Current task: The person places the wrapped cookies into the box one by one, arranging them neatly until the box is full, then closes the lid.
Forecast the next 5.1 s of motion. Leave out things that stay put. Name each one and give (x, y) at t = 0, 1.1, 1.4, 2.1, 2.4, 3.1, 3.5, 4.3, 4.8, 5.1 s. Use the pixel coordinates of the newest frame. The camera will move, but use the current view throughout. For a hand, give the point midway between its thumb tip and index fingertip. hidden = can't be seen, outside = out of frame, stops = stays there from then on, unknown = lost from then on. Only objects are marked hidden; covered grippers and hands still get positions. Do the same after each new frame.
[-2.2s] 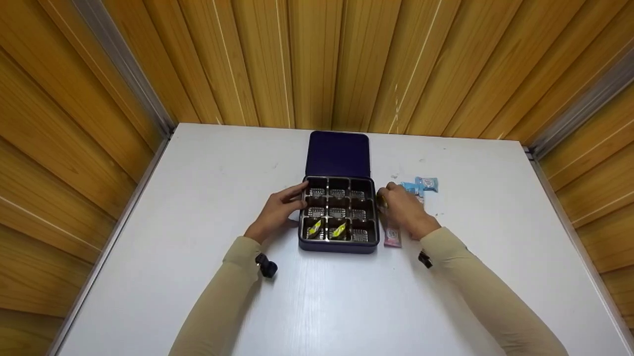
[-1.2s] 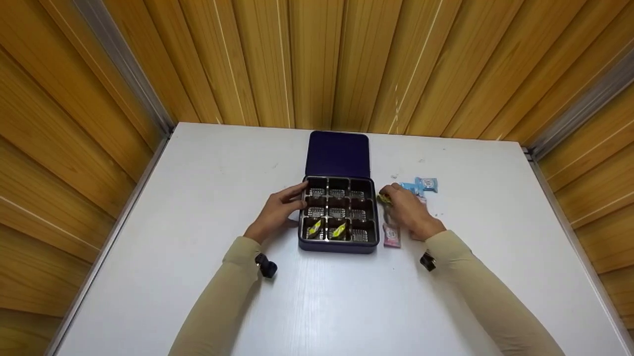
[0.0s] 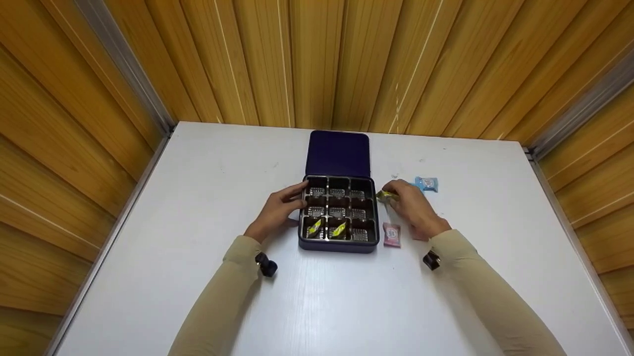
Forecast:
yellow wrapped cookie: (386, 195) (392, 194) (389, 195) (379, 203) (376, 205) (371, 216) (366, 223) (364, 230) stops
right hand: (391, 199) (396, 197) (393, 198) (383, 207) (380, 210) (374, 221) (371, 229) (367, 236) stops

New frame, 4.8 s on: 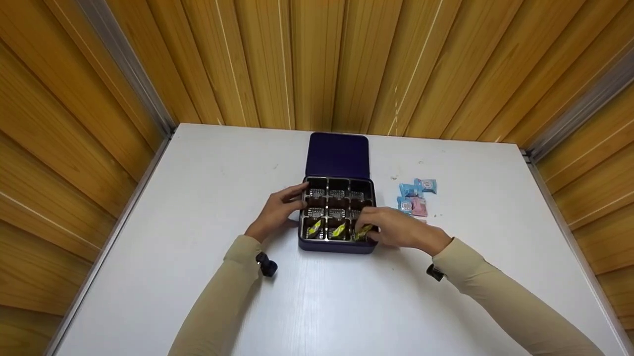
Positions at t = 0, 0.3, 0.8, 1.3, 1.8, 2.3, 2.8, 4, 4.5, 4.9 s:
right hand: (367, 238) (367, 238) (367, 238) (367, 237) (372, 228) (378, 215) (391, 204) (415, 192) (424, 191) (429, 192)

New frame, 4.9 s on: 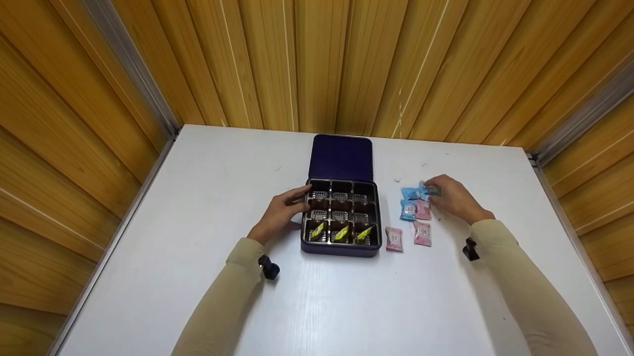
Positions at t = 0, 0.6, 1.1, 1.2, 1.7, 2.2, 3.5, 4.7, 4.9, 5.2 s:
blue wrapped cookie: (430, 189) (430, 191) (431, 190) (432, 190) (430, 189) (430, 189) (421, 183) (399, 182) (396, 182) (391, 182)
right hand: (432, 195) (434, 196) (434, 195) (435, 194) (437, 193) (438, 192) (430, 186) (407, 185) (404, 184) (398, 185)

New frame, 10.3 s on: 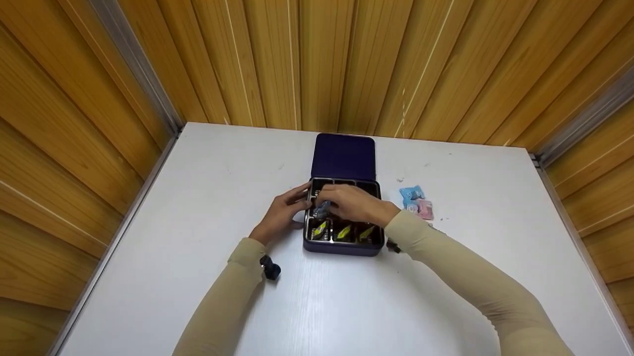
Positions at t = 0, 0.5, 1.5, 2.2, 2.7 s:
right hand: (326, 211) (329, 209) (344, 203) (363, 193) (380, 189)

